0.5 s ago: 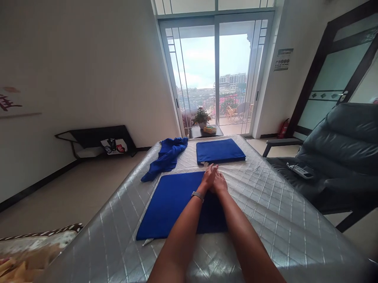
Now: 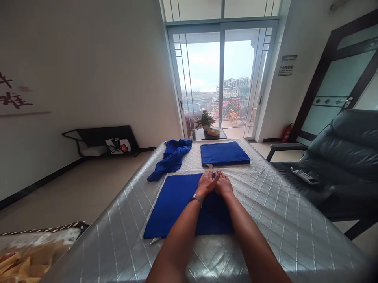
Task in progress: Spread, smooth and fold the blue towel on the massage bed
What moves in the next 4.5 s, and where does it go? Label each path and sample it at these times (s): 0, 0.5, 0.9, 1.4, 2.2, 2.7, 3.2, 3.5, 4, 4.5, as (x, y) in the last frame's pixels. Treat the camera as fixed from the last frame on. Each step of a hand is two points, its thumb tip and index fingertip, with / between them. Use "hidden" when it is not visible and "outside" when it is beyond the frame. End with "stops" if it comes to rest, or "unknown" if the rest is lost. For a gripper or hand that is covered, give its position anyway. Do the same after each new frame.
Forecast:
left hand: (220, 174)/(215, 170) (205, 177)/(200, 172) (189, 178)/(183, 172) (180, 178)/(174, 173) (223, 179)/(218, 173) (211, 180)/(206, 174) (186, 181)/(180, 175) (182, 180)/(175, 175) unknown

